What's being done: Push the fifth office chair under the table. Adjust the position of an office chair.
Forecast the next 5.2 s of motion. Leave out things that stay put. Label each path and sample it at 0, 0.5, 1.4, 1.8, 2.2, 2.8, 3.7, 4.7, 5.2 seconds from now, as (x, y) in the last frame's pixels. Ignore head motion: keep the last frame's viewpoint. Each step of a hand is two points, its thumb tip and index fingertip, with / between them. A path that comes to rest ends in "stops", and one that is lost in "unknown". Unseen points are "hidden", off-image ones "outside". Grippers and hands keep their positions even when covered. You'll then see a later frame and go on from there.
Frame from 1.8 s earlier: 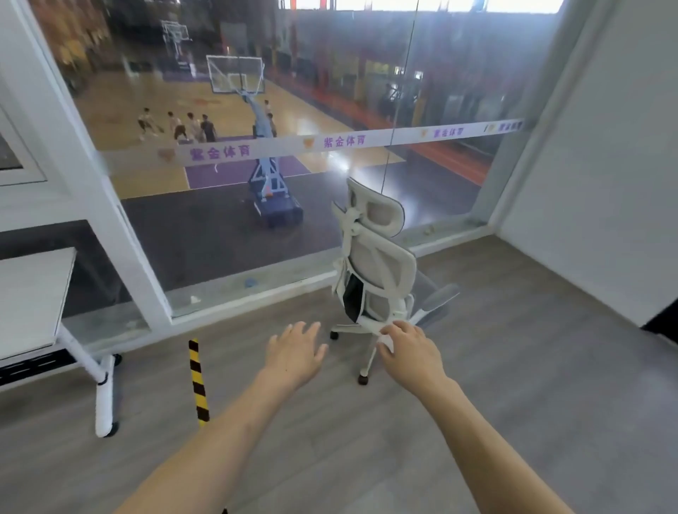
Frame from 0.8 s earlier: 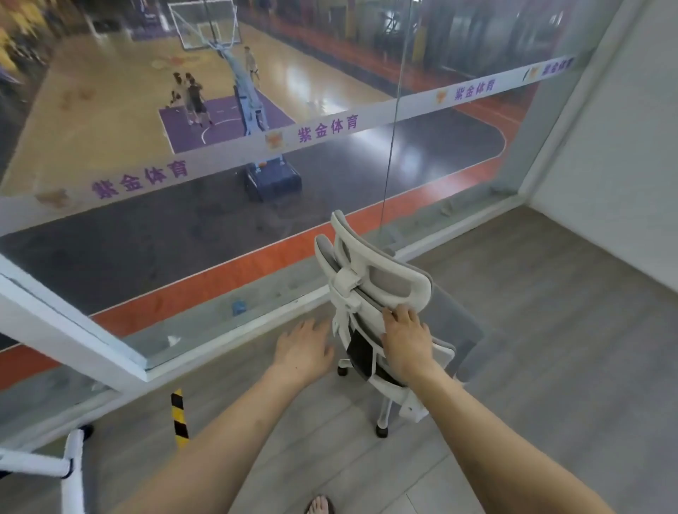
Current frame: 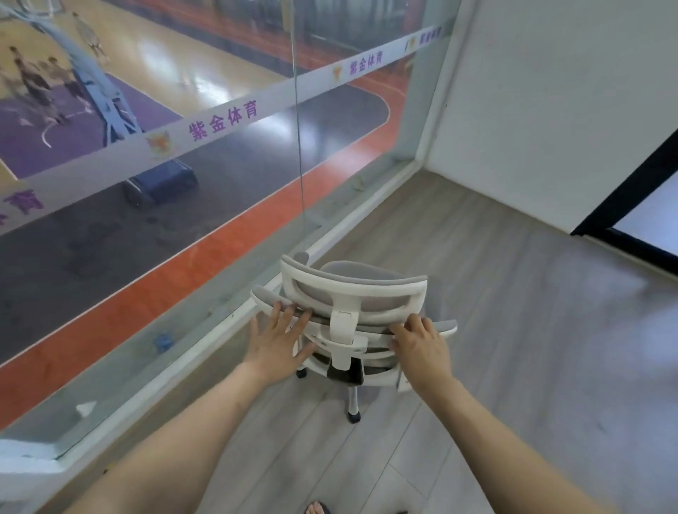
white office chair with grey mesh: (353, 331) (355, 353) outside outside hidden hidden hidden hidden hidden
left hand: (314, 339)/(307, 307) (334, 395)/(312, 361) outside outside unknown
right hand: (398, 343)/(398, 335) (411, 365)/(412, 361) outside outside outside unknown

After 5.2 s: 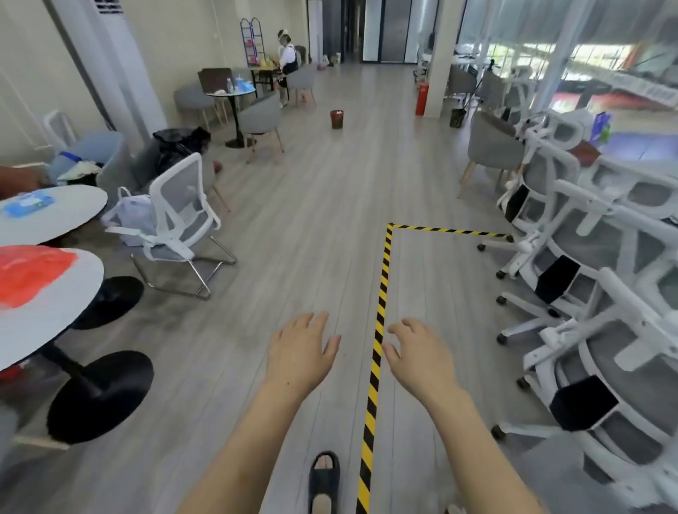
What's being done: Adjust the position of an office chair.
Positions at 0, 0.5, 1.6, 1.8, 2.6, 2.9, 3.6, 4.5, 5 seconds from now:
white office chair with grey mesh: (543, 185) (543, 185) (543, 185) (543, 185) (538, 192) (538, 195) (540, 202) (537, 209) (541, 208)
left hand: (335, 332)/(323, 312) (418, 206)/(415, 200) (472, 125)/(473, 125) (488, 120)/(491, 118) (552, 105)/(560, 101) (554, 107)/(562, 109) (546, 117)/(552, 111) (538, 123)/(546, 117) (545, 122)/(552, 114)
right hand: (388, 340)/(389, 327) (450, 215)/(456, 214) (498, 132)/(501, 134) (511, 128)/(517, 130) (559, 115)/(571, 117) (560, 114)/(570, 117) (551, 131)/(574, 131) (544, 131)/(565, 136) (554, 131)/(575, 136)

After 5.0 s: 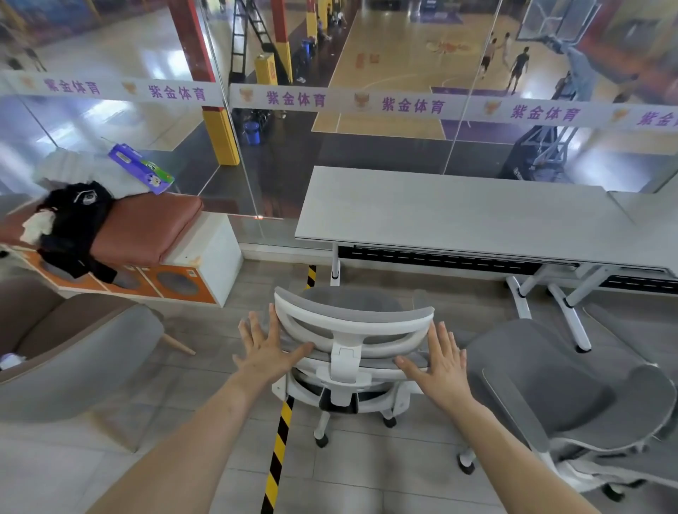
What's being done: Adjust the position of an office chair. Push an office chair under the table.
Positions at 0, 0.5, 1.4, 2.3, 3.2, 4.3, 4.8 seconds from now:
white office chair with grey mesh: (347, 358) (346, 345) (343, 349) stops
white office chair with grey mesh: (583, 408) (583, 408) (583, 408) (583, 408) (600, 413) (574, 410) (556, 396)
left hand: (317, 344)/(271, 303) (319, 322)/(274, 287) (314, 329)/(270, 293) (488, 456)/(466, 428) outside outside outside/(645, 377)
right hand: (400, 357)/(431, 319) (399, 334)/(424, 299) (396, 342)/(424, 308) (612, 504)/(607, 471) outside outside outside

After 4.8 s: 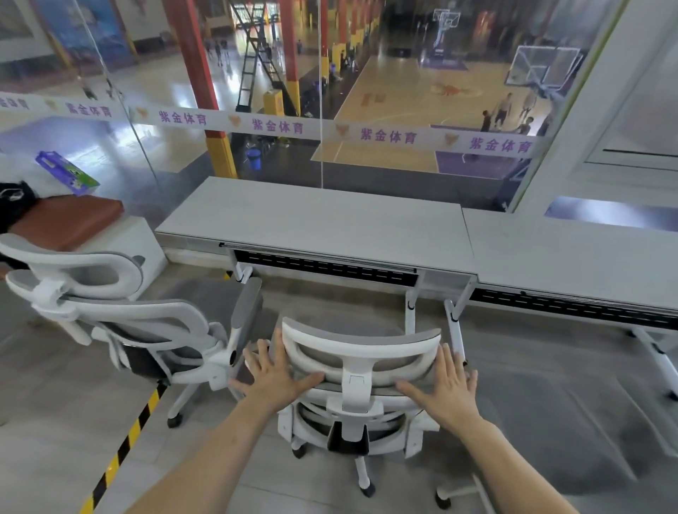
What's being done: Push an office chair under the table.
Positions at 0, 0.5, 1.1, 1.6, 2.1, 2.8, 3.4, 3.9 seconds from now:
white office chair with grey mesh: (357, 387) (341, 374) (327, 358) (326, 354) (322, 352) (322, 349) (305, 347) (305, 347)
white office chair with grey mesh: (583, 440) (583, 440) (583, 440) (583, 440) (583, 440) (583, 440) (583, 440) outside
left hand: (324, 368)/(273, 330) (300, 347)/(260, 311) (281, 324)/(247, 292) (279, 320)/(245, 288) (276, 320)/(243, 288) (272, 328)/(254, 303) (400, 407)/(394, 376) outside
right hand: (400, 379)/(441, 342) (373, 359)/(413, 326) (348, 336)/(389, 309) (344, 331)/(385, 306) (341, 329)/(383, 305) (361, 335)/(378, 321) (487, 453)/(490, 435) outside

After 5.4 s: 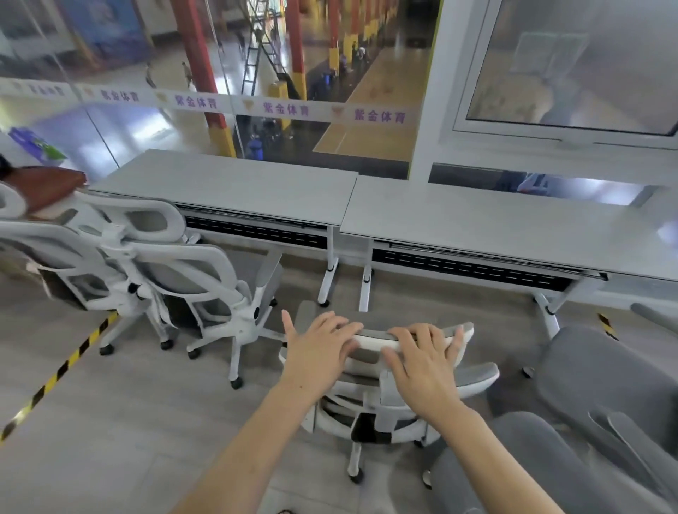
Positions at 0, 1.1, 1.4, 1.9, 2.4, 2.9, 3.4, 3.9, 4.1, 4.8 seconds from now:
white office chair with grey mesh: (379, 390) (347, 367) (339, 358) (332, 338) (330, 322) (333, 313) (337, 311) stops
left hand: (355, 338)/(358, 326) (313, 342)/(270, 308) (304, 329)/(263, 296) (294, 309)/(261, 275) (291, 287)/(262, 256) (295, 273)/(269, 246) (298, 269)/(271, 241) (298, 268)/(271, 239) (299, 266)/(272, 239) (297, 284)/(282, 265)
right hand: (391, 346)/(393, 337) (377, 362)/(425, 322) (363, 350)/(409, 313) (349, 322)/(396, 293) (343, 300)/(388, 276) (345, 284)/(388, 263) (348, 278)/(389, 257) (347, 278)/(388, 257) (349, 277)/(389, 255) (368, 299)/(382, 287)

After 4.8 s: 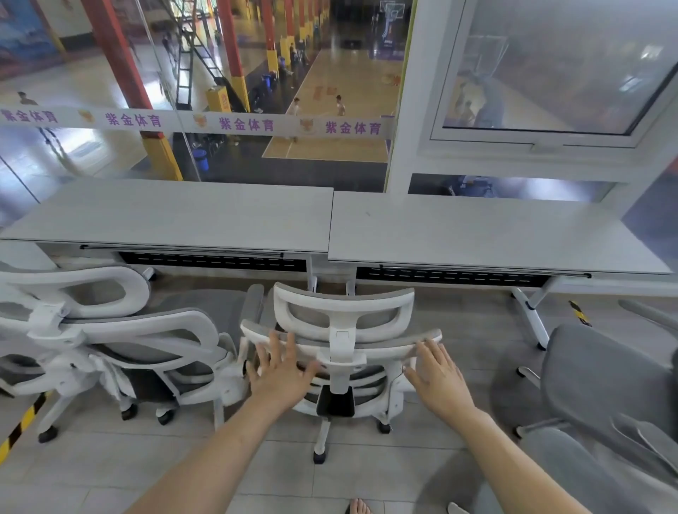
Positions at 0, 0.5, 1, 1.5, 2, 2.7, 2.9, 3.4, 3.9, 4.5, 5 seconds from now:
white office chair with grey mesh: (577, 477) (577, 477) (577, 477) outside outside outside outside outside outside outside outside
left hand: (317, 358)/(290, 331) (444, 480)/(429, 446) outside outside outside outside outside outside outside outside outside/(645, 461)
right hand: (406, 365)/(415, 343) outside outside unknown

